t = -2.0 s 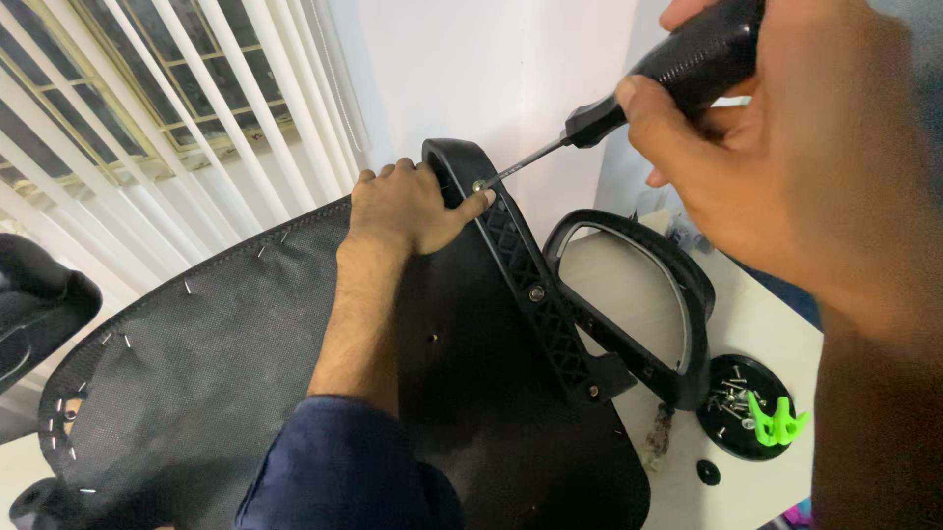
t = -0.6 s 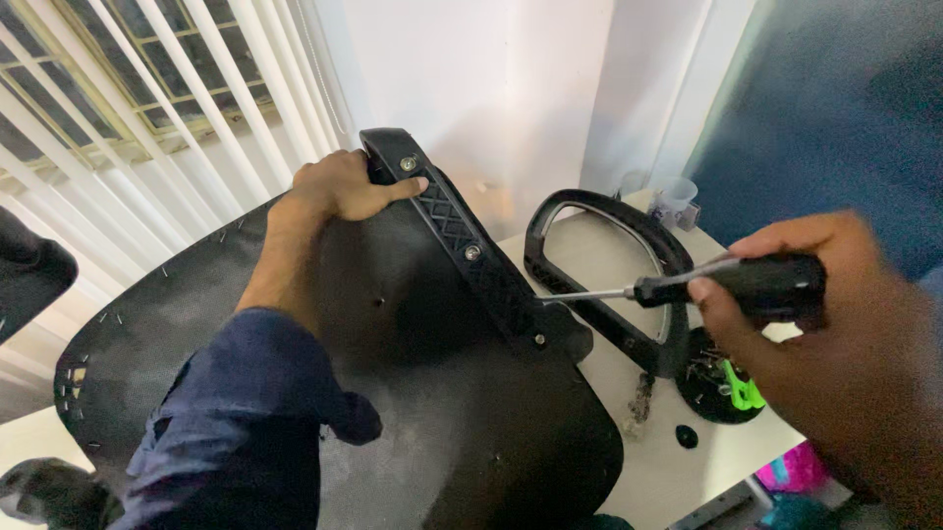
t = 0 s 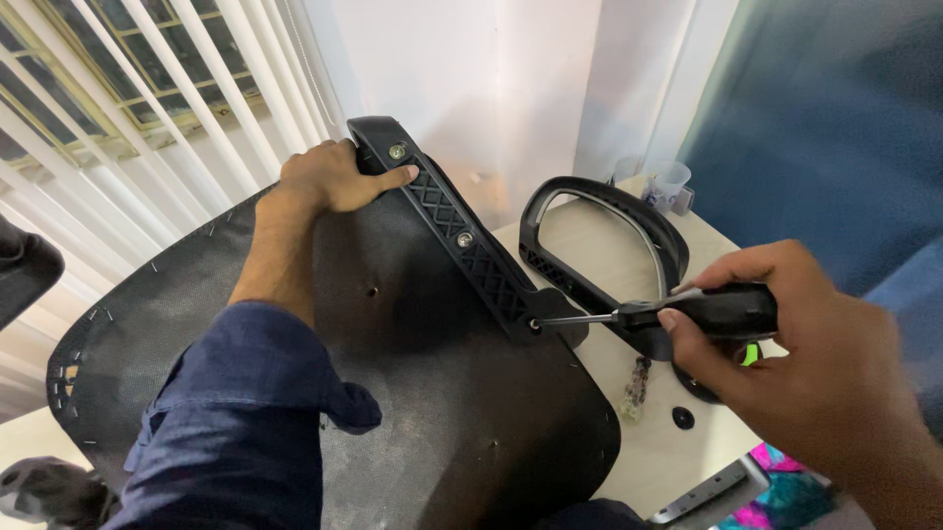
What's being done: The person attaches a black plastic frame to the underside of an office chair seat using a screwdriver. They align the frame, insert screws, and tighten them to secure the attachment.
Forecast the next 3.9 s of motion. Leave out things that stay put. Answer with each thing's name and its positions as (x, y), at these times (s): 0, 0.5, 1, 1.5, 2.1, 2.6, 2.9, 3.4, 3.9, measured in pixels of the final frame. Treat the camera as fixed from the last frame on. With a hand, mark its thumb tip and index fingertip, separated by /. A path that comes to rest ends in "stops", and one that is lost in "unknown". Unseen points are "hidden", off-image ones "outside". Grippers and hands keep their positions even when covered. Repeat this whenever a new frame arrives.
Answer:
black-handled screwdriver: (678, 312) (683, 320) (679, 310) (648, 308) (630, 308) (600, 297) (593, 310) (612, 327) (672, 320)
right hand: (674, 325)/(720, 279) (681, 330)/(726, 288) (672, 327)/(700, 285) (650, 336)/(669, 293) (632, 334)/(643, 278) (591, 309)/(601, 240) (586, 319)/(589, 295) (614, 352)/(603, 293) (673, 343)/(685, 287)

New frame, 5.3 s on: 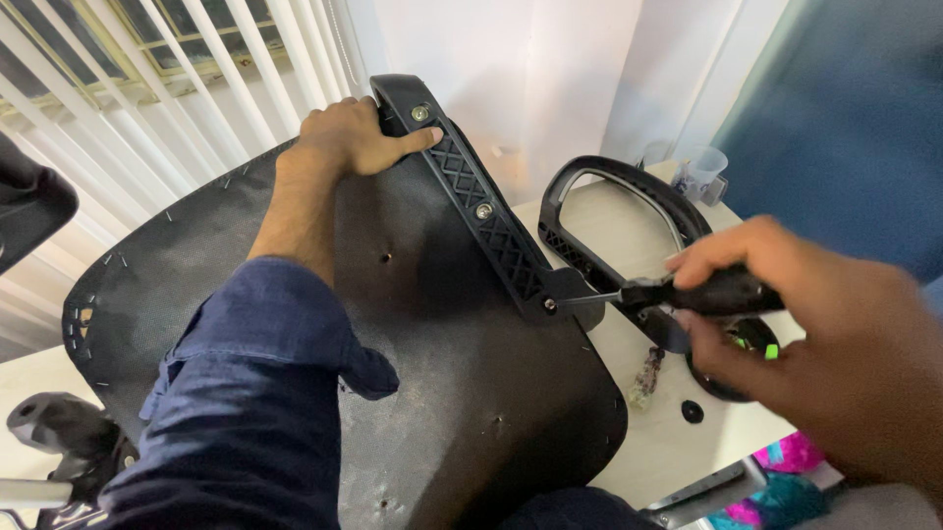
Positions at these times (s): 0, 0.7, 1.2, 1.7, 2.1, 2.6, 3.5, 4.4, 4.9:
black-handled screwdriver: (681, 293) (684, 307) (672, 342) (680, 342) (690, 335) (692, 330) (704, 311) (706, 308) (713, 286)
right hand: (687, 332)/(690, 276) (670, 337)/(707, 270) (657, 378)/(688, 308) (679, 372)/(715, 303) (686, 364)/(729, 299) (679, 363)/(733, 291) (710, 318)/(739, 287) (702, 337)/(733, 265) (713, 312)/(759, 249)

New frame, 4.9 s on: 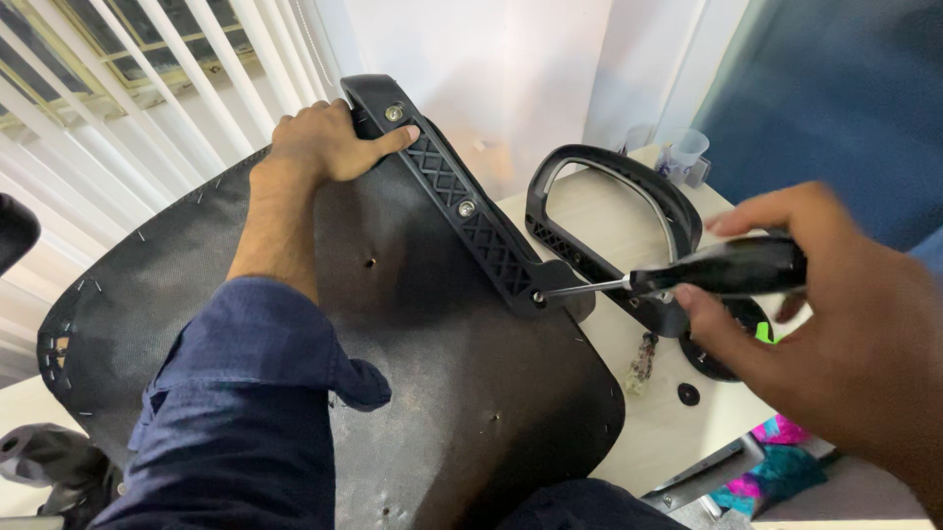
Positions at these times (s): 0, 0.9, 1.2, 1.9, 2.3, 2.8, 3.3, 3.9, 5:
black-handled screwdriver: (690, 274) (680, 284) (684, 299) (679, 287) (685, 286) (677, 283) (692, 278) (709, 264) (631, 260)
right hand: (691, 300)/(732, 235) (668, 309)/(715, 243) (682, 309)/(714, 271) (674, 324)/(711, 243) (683, 305)/(720, 263) (674, 311)/(711, 262) (686, 299)/(724, 252) (698, 296)/(737, 216) (597, 276)/(659, 226)

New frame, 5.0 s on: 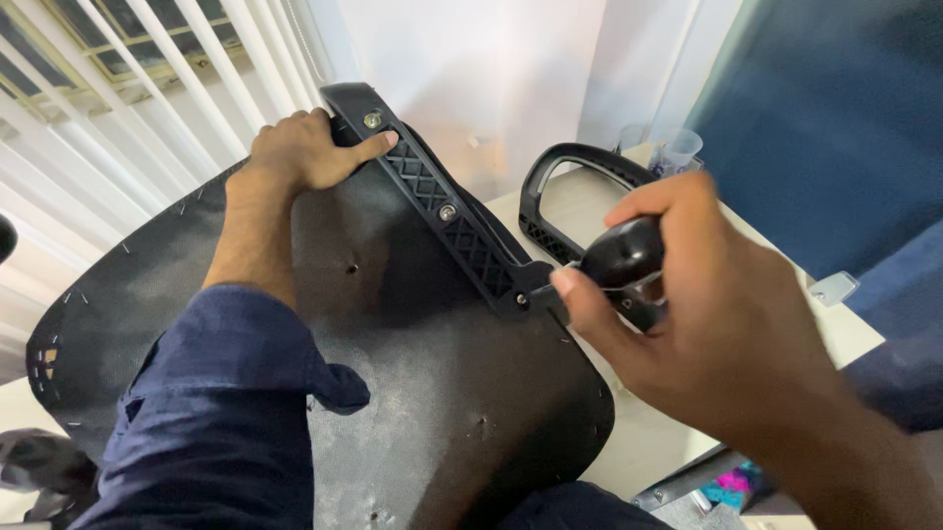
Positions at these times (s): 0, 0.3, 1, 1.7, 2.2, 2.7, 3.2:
black-handled screwdriver: (601, 265) (639, 272) (630, 287) (625, 289) (626, 279) (650, 287) (646, 281)
right hand: (567, 281)/(629, 231) (634, 282)/(683, 215) (603, 313)/(622, 263) (613, 327)/(625, 265) (585, 308)/(621, 250) (634, 301)/(677, 276) (652, 295)/(678, 270)

